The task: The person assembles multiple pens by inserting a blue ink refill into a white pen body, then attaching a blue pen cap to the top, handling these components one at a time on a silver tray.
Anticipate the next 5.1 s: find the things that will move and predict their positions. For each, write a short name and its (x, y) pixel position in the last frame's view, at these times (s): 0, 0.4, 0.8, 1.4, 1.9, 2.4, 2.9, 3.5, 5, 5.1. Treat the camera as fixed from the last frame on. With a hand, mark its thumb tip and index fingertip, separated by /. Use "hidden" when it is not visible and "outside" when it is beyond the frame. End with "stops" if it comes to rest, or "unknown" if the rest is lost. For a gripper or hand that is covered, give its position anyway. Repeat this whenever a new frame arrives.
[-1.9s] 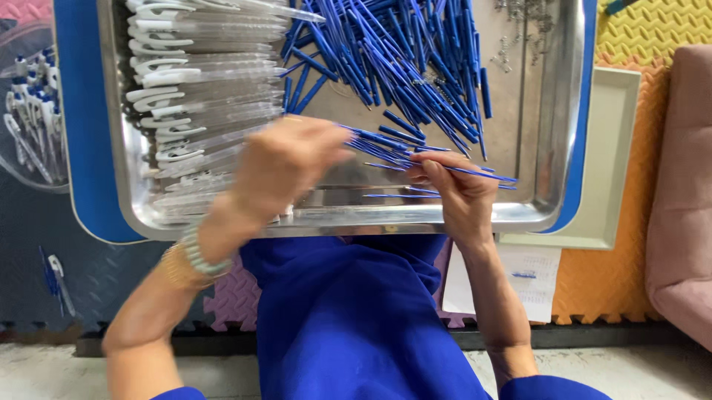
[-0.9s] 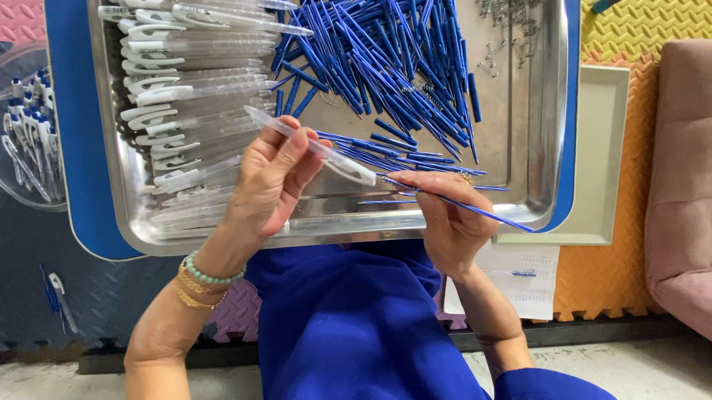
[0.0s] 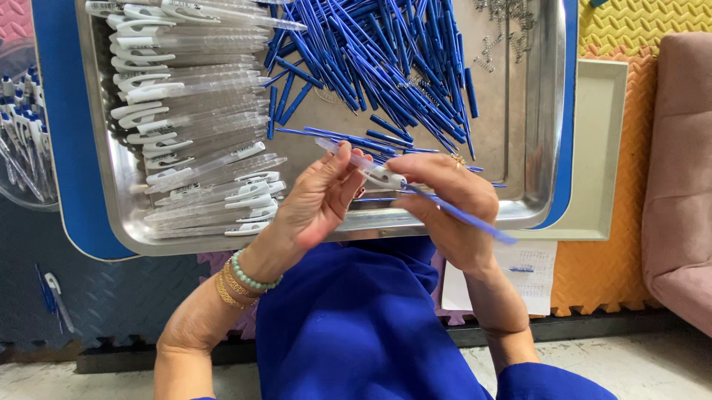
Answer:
thin blue ink refill: (447, 207) (402, 174) hidden hidden hidden hidden hidden hidden hidden hidden
clear pen body with white clip: (362, 164) (402, 174) (378, 179) (375, 164) (367, 149) (385, 175) (387, 183) (382, 187) (350, 178) (331, 184)
dark blue pen cap: hidden hidden hidden hidden hidden (405, 188) (460, 150) (444, 164) (374, 143) (352, 147)
left hand: (342, 152)/(346, 147) (376, 202)/(376, 193) (391, 192)/(393, 167) (393, 183)/(389, 156) (389, 166)/(387, 153) (402, 192)/(400, 177) (400, 194)/(411, 166) (393, 196)/(402, 171) (339, 181)/(362, 179) (312, 183)/(336, 179)
right hand: (391, 200)/(399, 170) (413, 175)/(430, 162) (437, 167)/(436, 151) (428, 174)/(435, 166) (425, 165)/(426, 150) (407, 179)/(404, 168) (482, 146)/(483, 134) (450, 160)/(451, 149) (464, 169)/(451, 152) (461, 170)/(449, 154)

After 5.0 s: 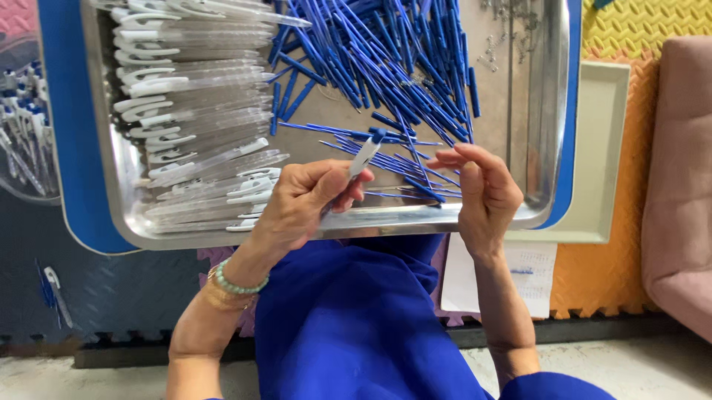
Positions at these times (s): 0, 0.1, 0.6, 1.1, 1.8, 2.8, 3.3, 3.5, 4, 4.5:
clear pen body with white clip: (353, 171) (334, 177) outside hidden hidden hidden hidden hidden hidden hidden
dark blue pen cap: (377, 137) (355, 140) outside hidden hidden hidden hidden hidden hidden hidden
thin blue ink refill: hidden hidden hidden hidden hidden (403, 140) (385, 136) (384, 134) (481, 154) (460, 173)
small metal spring: hidden hidden hidden hidden hidden hidden (384, 153) (377, 151) (359, 144) (363, 147)
left hand: (342, 174)/(365, 173) (315, 175)/(338, 173) outside (22, 114)/(19, 100) (351, 196)/(363, 178) (394, 161)/(397, 138) (387, 163)/(390, 146) (368, 143)/(373, 135) (350, 138)/(356, 130) (352, 144)/(356, 137)
right hand: (468, 164)/(455, 147) (465, 165)/(452, 148) (465, 157)/(463, 147) (499, 94)/(502, 84) (466, 129)/(472, 113) (427, 151)/(425, 139) (399, 157)/(395, 152) (399, 160)/(395, 148) (443, 156)/(450, 153) (431, 166)/(449, 165)

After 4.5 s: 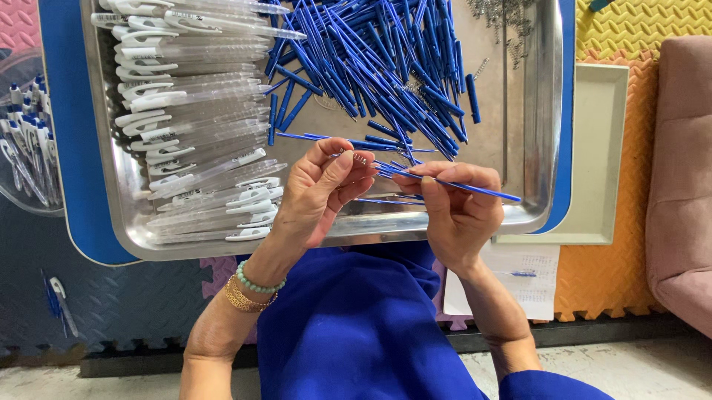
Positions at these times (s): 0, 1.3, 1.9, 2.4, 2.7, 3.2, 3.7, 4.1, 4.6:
thin blue ink refill: (454, 184) (436, 185) (395, 191) (382, 197) hidden hidden hidden hidden hidden
small metal spring: (358, 159) (396, 178) (343, 185) hidden hidden hidden hidden hidden hidden
clear pen body with white clip: (211, 173) (210, 172) (260, 188) (321, 194) (340, 195) (351, 192) (351, 191) (357, 195) (359, 191)
dark blue pen cap: hidden hidden hidden hidden hidden (456, 133) (447, 152) (427, 156) (421, 155)
left hand: (347, 157)/(352, 149) (237, 176)/(232, 158) (283, 190)/(283, 176) (332, 198)/(337, 186) (345, 200)/(350, 184) (346, 200)/(351, 182) (346, 192)/(358, 179) (360, 204)/(369, 171) (355, 197)/(370, 177)
right hand: (425, 178)/(443, 177) (414, 181)/(424, 179) (377, 188)/(392, 186) (363, 203)/(373, 187) (442, 164)/(443, 148) (451, 140)/(455, 133) (437, 166)/(443, 156) (418, 166)/(426, 126) (434, 146)/(430, 139)

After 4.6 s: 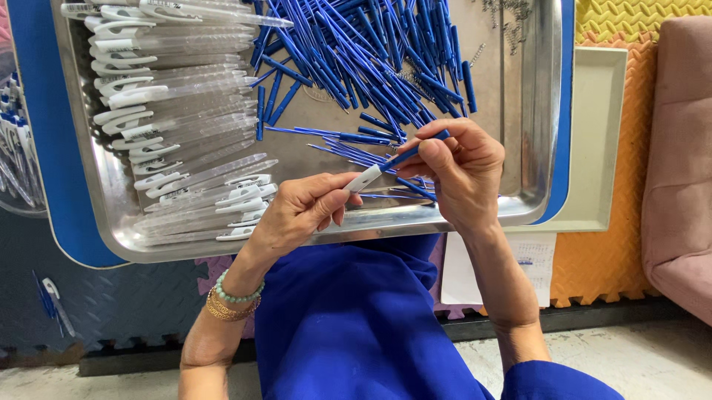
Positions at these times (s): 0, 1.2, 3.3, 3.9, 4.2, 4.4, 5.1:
dark blue pen cap: (414, 150) (395, 158) hidden hidden hidden hidden hidden
thin blue ink refill: hidden hidden (478, 101) (476, 140) (503, 153) (490, 157) (452, 172)
small metal spring: hidden hidden hidden hidden hidden (406, 159) (403, 174)
left hand: (346, 194)/(362, 174) (349, 189)/(368, 171) (87, 135)/(107, 129) (396, 141)/(391, 150) (396, 148)/(397, 151) (397, 155)/(398, 154) (396, 177)/(401, 168)
right hand: (427, 141)/(423, 133) (393, 172)/(405, 145) (475, 130)/(481, 122) (447, 159)/(459, 151) (465, 153)/(475, 151) (458, 155)/(470, 154) (414, 174)/(417, 168)

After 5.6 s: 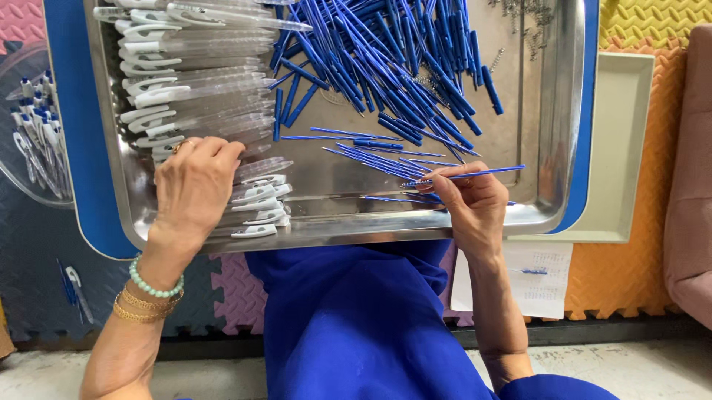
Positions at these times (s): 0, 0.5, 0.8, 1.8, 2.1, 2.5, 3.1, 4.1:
thin blue ink refill: (465, 176) (475, 192) (462, 210) (458, 210) (370, 180) (401, 202) hidden hidden
small metal spring: (414, 183) (412, 186) (397, 191) (407, 193) hidden hidden hidden hidden
clear pen body with white clip: hidden (224, 129) (315, 152) (354, 168) (375, 186) (403, 202) (389, 183) (386, 203)
dark blue pen cap: (492, 90) (492, 90) (492, 90) (492, 90) (492, 90) (492, 90) (496, 97) (449, 183)
left hand: (235, 164)/(237, 153) (215, 116)/(201, 95) (284, 132)/(285, 122) (322, 152)/(329, 142) (346, 167)/(358, 158) (398, 223)/(397, 185) (396, 195)/(400, 174) (400, 211)/(409, 189)
right hand: (433, 179)/(440, 173) (442, 186)/(447, 188) (422, 200)/(433, 199) (407, 198)/(420, 196) (390, 208)/(411, 196) (408, 210)/(422, 198) (500, 113)/(508, 96) (432, 192)/(441, 175)

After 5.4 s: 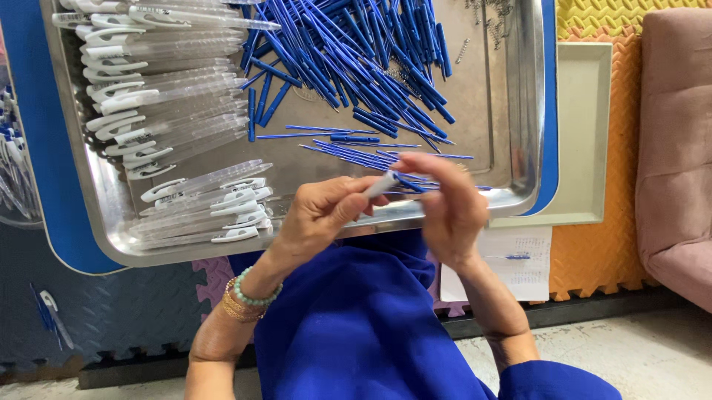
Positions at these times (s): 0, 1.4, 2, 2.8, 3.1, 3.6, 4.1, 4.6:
thin blue ink refill: hidden (413, 86) (493, 147) (480, 137) (470, 138) (471, 137) (476, 136) (473, 150)
small metal spring: hidden hidden hidden (408, 123) (410, 131) (408, 134) (407, 146) (414, 150)
left hand: (366, 197)/(382, 180) (36, 127)/(8, 104) (399, 86)/(387, 72) (393, 121)/(396, 118) (400, 125)/(406, 122) (397, 129)/(409, 125) (400, 154)/(400, 143) (384, 141)/(383, 142)
right hand: (429, 195)/(409, 158) (414, 108)/(430, 107) (459, 163)/(467, 160) (438, 131)/(440, 128) (431, 134)/(432, 130) (432, 135)/(434, 132) (433, 138)/(438, 133) (428, 145)/(437, 145)

